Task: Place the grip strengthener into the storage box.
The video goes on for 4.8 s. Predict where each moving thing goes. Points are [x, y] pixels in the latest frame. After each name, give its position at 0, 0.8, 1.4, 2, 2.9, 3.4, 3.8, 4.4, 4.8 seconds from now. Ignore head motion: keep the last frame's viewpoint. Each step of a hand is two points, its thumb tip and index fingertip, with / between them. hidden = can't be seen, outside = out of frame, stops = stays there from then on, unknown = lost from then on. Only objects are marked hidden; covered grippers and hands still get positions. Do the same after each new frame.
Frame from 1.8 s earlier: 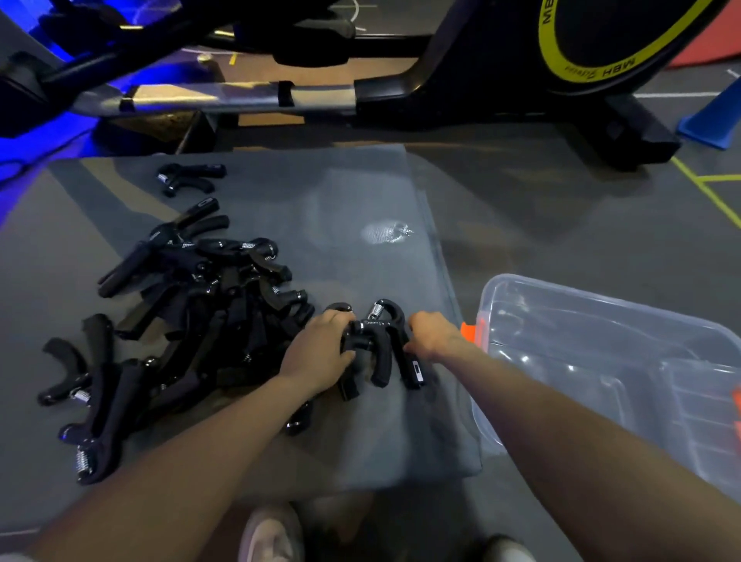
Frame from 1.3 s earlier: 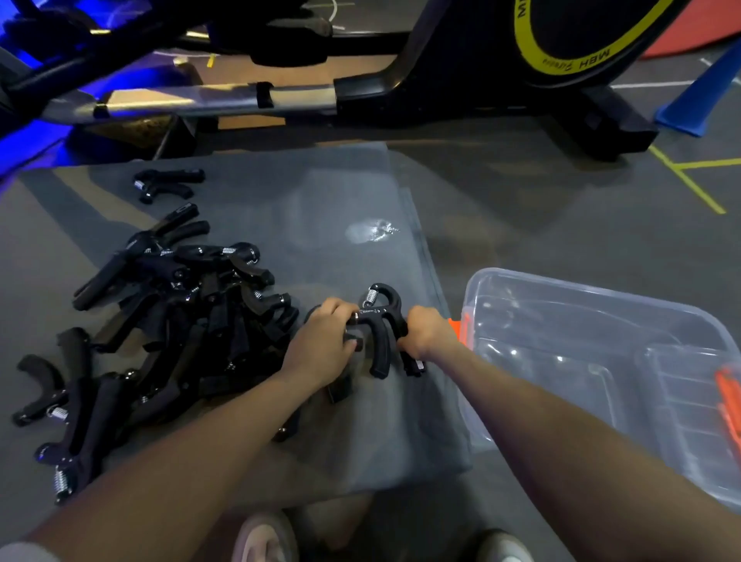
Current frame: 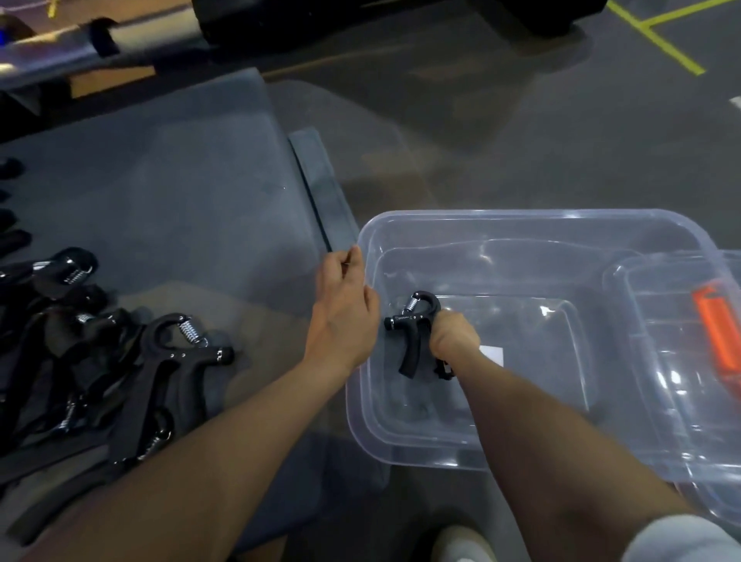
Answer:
black grip strengthener: [420, 330] [424, 345] stops
black grip strengthener: [168, 371] [168, 371] [161, 379] [162, 372] [434, 277] [463, 280] [440, 318] [423, 325] [424, 329]
left hand: [364, 280]/[352, 235] [250, 299]/[247, 270] [103, 384]/[98, 343] [136, 362]/[138, 337] [443, 217]/[451, 252] [435, 270]/[415, 268] [376, 264]/[368, 226] [357, 270]/[359, 215] [357, 270]/[358, 215]
right hand: [445, 334]/[442, 325] [325, 259]/[342, 245] [163, 378]/[216, 343] [186, 354]/[209, 340] [430, 259]/[412, 244] [452, 301]/[489, 286] [447, 334]/[457, 323] [439, 319]/[437, 315] [432, 334]/[440, 328]

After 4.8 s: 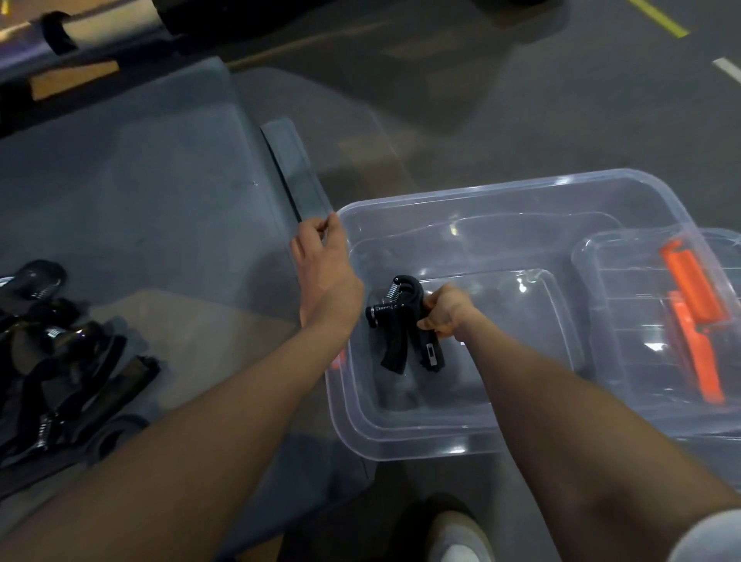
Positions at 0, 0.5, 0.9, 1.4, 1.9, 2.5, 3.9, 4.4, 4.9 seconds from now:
black grip strengthener: [36, 522] [36, 522] [36, 522] [36, 522] [39, 507] outside [440, 262] [416, 254] [407, 275]
left hand: [331, 266]/[328, 208] [329, 265]/[327, 208] [302, 263]/[293, 229] outside [28, 529]/[6, 484] outside [423, 257]/[404, 258] [426, 250]/[422, 237] [354, 266]/[340, 232]
right hand: [417, 323]/[424, 317] [425, 319]/[427, 313] [379, 254]/[389, 223] [114, 388]/[142, 336] [105, 471]/[139, 401] [67, 474]/[43, 478] [453, 289]/[482, 298] [447, 264]/[436, 237] [427, 303]/[437, 292]

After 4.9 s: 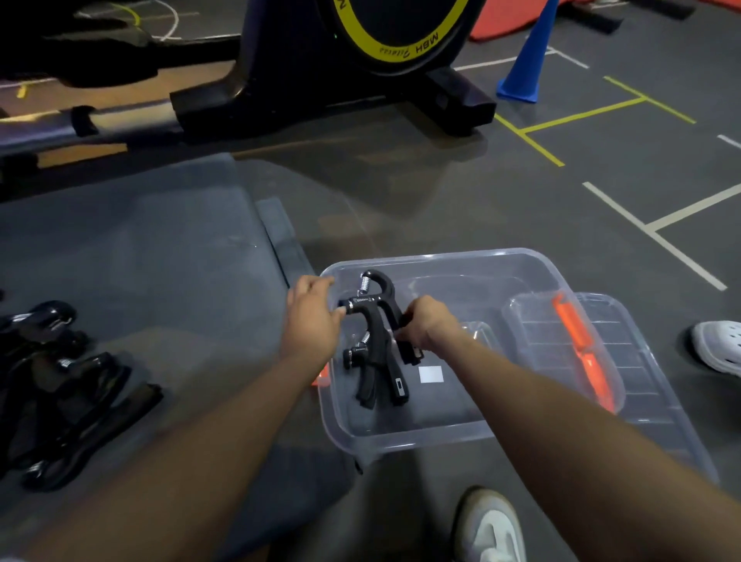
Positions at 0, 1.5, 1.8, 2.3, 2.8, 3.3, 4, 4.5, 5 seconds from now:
black grip strengthener: [380, 313] [362, 366] [362, 366] [362, 366] [362, 366] [362, 366] [362, 366] hidden hidden
black grip strengthener: [93, 431] [93, 431] [93, 431] [90, 433] [126, 418] [257, 335] [383, 327] [379, 352] [370, 353]
left hand: [341, 305]/[331, 282] [192, 352]/[184, 328] [19, 453]/[14, 421] [31, 460]/[16, 424] [87, 406]/[82, 383] [222, 311]/[210, 300] [356, 309]/[350, 296] [331, 325]/[322, 295] [325, 325]/[317, 286]
right hand: [393, 337]/[401, 330] [270, 308]/[278, 290] [139, 391]/[153, 375] [143, 415]/[137, 401] [188, 413]/[177, 385] [309, 345]/[308, 337] [395, 359]/[399, 357] [406, 363]/[409, 369] [388, 366]/[397, 365]

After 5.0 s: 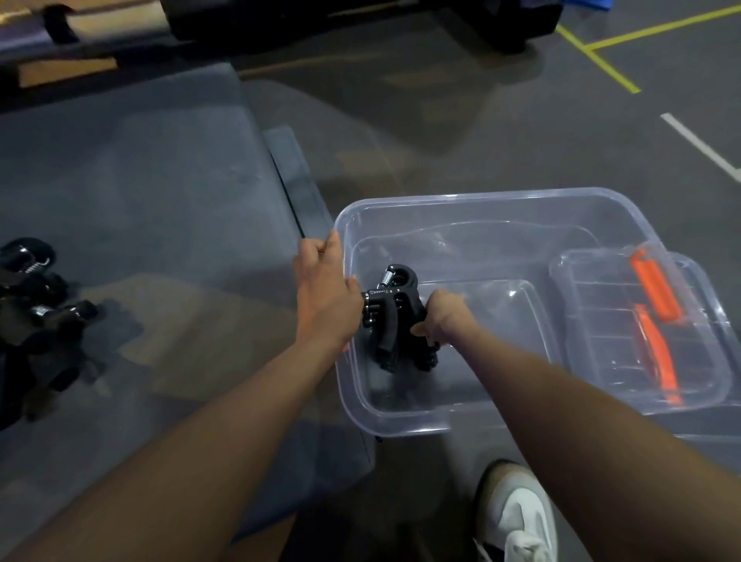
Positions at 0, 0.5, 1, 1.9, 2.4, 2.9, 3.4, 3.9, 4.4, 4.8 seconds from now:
black grip strengthener: hidden hidden outside outside outside outside [343, 223] [416, 235] [390, 223] [408, 227]
black grip strengthener: [56, 334] [56, 334] [56, 334] [26, 279] [36, 275] [190, 218] [461, 231] [436, 225] [416, 216] [432, 230]
left hand: [345, 278]/[336, 229] [297, 274]/[284, 244] outside outside outside [47, 265]/[35, 257] [346, 267]/[343, 258] [416, 248]/[417, 246] [391, 238]/[384, 228] [410, 262]/[398, 236]
right hand: [418, 328]/[428, 327] [378, 262]/[389, 244] [57, 300]/[99, 270] [1, 285]/[31, 273] [32, 275]/[44, 270] [208, 220]/[224, 199] [503, 242]/[495, 234] [462, 233]/[459, 252] [423, 200]/[391, 238] [430, 223]/[405, 240]

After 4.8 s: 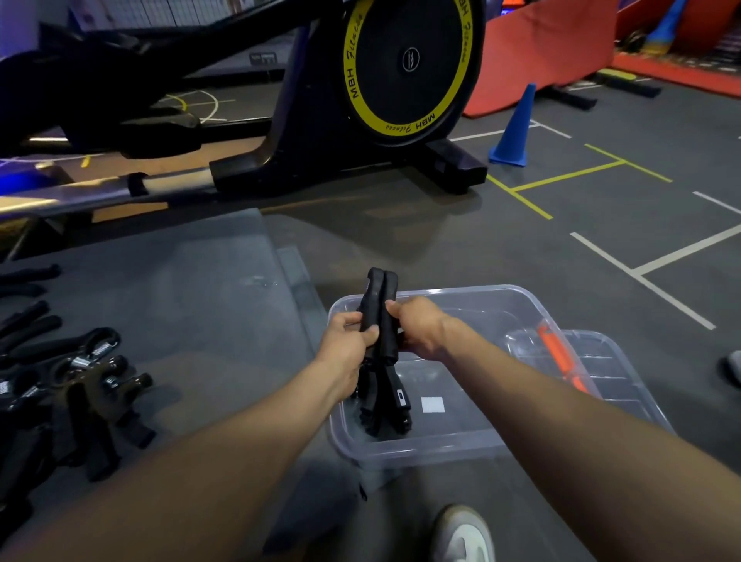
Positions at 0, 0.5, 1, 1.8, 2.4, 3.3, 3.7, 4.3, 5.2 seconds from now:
black grip strengthener: [372, 307] [399, 311] [389, 331] [430, 371] [426, 382] [421, 381] stops
black grip strengthener: [389, 311] [415, 316] [404, 335] [436, 378] [430, 389] [424, 388] stops
black grip strengthener: [110, 402] [110, 402] [110, 402] [110, 402] [110, 402] [110, 402] [110, 402] [92, 401] [250, 320]
left hand: [376, 330]/[369, 315] [382, 318]/[385, 308] [376, 332]/[389, 342] [405, 379]/[390, 345] [406, 395]/[389, 352] [226, 356]/[214, 335] [17, 442]/outside [36, 437]/[24, 418] [240, 325]/[241, 332]
right hand: [387, 306]/[374, 318] [396, 304]/[398, 309] [395, 330]/[400, 333] [435, 379]/[437, 379] [438, 388]/[431, 386] [251, 320]/[265, 304] [92, 398]/[117, 379] [120, 401]/[127, 388] [278, 336]/[275, 329]

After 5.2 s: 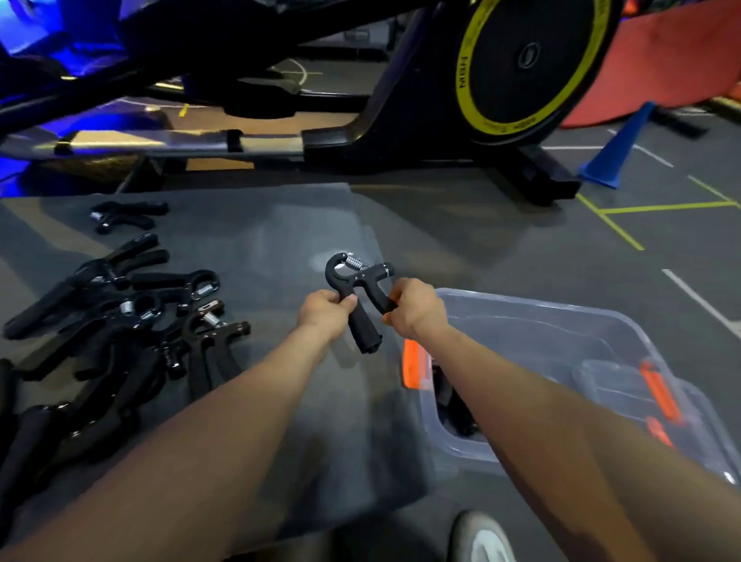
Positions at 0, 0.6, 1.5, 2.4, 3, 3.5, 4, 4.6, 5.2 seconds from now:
black grip strengthener: [359, 292] [430, 290] [542, 340] [509, 390] [510, 392] [501, 392] [491, 392] stops
black grip strengthener: [211, 348] [211, 348] [211, 348] [211, 348] [211, 348] [211, 348] [220, 350] [232, 345] [382, 287]
left hand: [353, 295]/[350, 302] [430, 296]/[428, 296] [524, 352]/[517, 338] [483, 401]/[478, 370] [488, 377]/[482, 360] [365, 315]/[362, 294] [173, 346]/[167, 322] [170, 346]/[166, 325] [376, 268]/[372, 264]
right hand: [390, 314]/[387, 306] [447, 302]/[452, 297] [557, 369]/[553, 366] [531, 411]/[525, 399] [517, 383]/[519, 371] [387, 293]/[396, 281] [220, 341]/[243, 333] [227, 350]/[235, 348] [384, 290]/[379, 299]

